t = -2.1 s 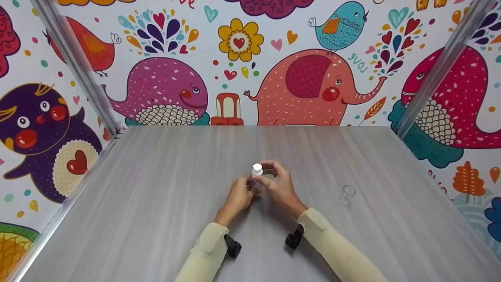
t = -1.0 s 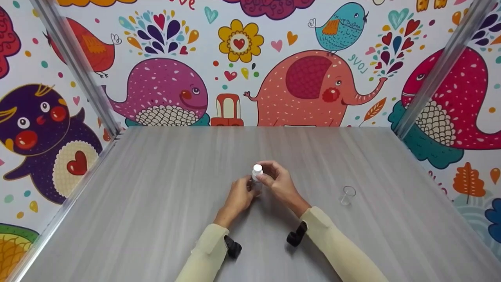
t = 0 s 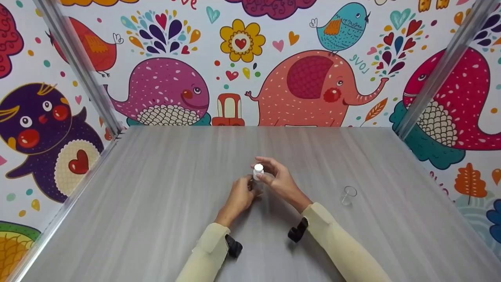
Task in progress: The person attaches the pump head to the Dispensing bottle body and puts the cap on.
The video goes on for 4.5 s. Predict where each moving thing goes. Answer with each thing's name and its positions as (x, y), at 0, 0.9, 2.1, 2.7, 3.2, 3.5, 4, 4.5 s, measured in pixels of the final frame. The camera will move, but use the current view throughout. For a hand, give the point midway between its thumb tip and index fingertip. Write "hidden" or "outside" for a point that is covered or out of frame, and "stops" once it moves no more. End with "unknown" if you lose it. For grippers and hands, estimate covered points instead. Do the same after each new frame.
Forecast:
right hand: (256, 171) (255, 171) (267, 175) (276, 179) (284, 180) (290, 181) (301, 181) (314, 181)

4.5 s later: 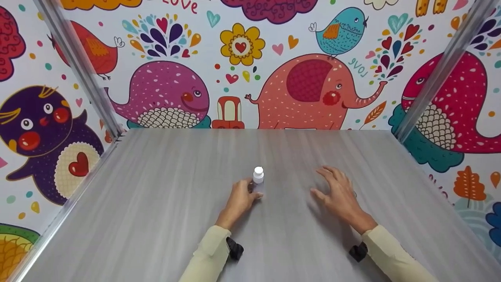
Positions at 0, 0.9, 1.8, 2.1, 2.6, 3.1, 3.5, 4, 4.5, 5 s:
right hand: (313, 184) (331, 187) (343, 195) (346, 195) (344, 200) (345, 201) (345, 201) (345, 200) (345, 197) (349, 195)

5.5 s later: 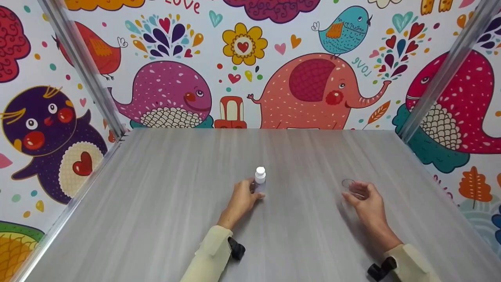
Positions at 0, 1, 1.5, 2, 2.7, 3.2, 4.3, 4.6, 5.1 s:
clear plastic cap: (350, 187) (340, 183) (336, 180) (330, 180) (318, 177) (308, 176) (293, 173) (288, 172) (282, 171)
right hand: (348, 192) (337, 187) (333, 185) (328, 186) (316, 183) (308, 183) (292, 178) (287, 177) (281, 172)

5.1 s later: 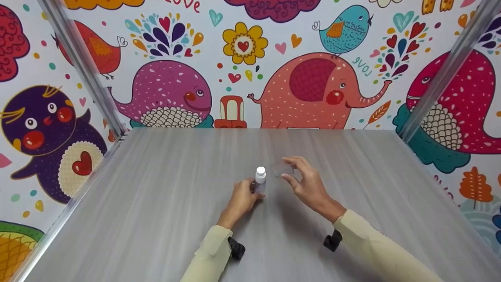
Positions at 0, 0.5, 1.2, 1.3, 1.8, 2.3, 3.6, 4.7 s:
clear plastic cap: (282, 171) (274, 168) (269, 165) (268, 165) (264, 166) (262, 169) (260, 175) (259, 175)
right hand: (281, 172) (275, 171) (271, 167) (271, 168) (263, 169) (259, 171) (257, 177) (258, 177)

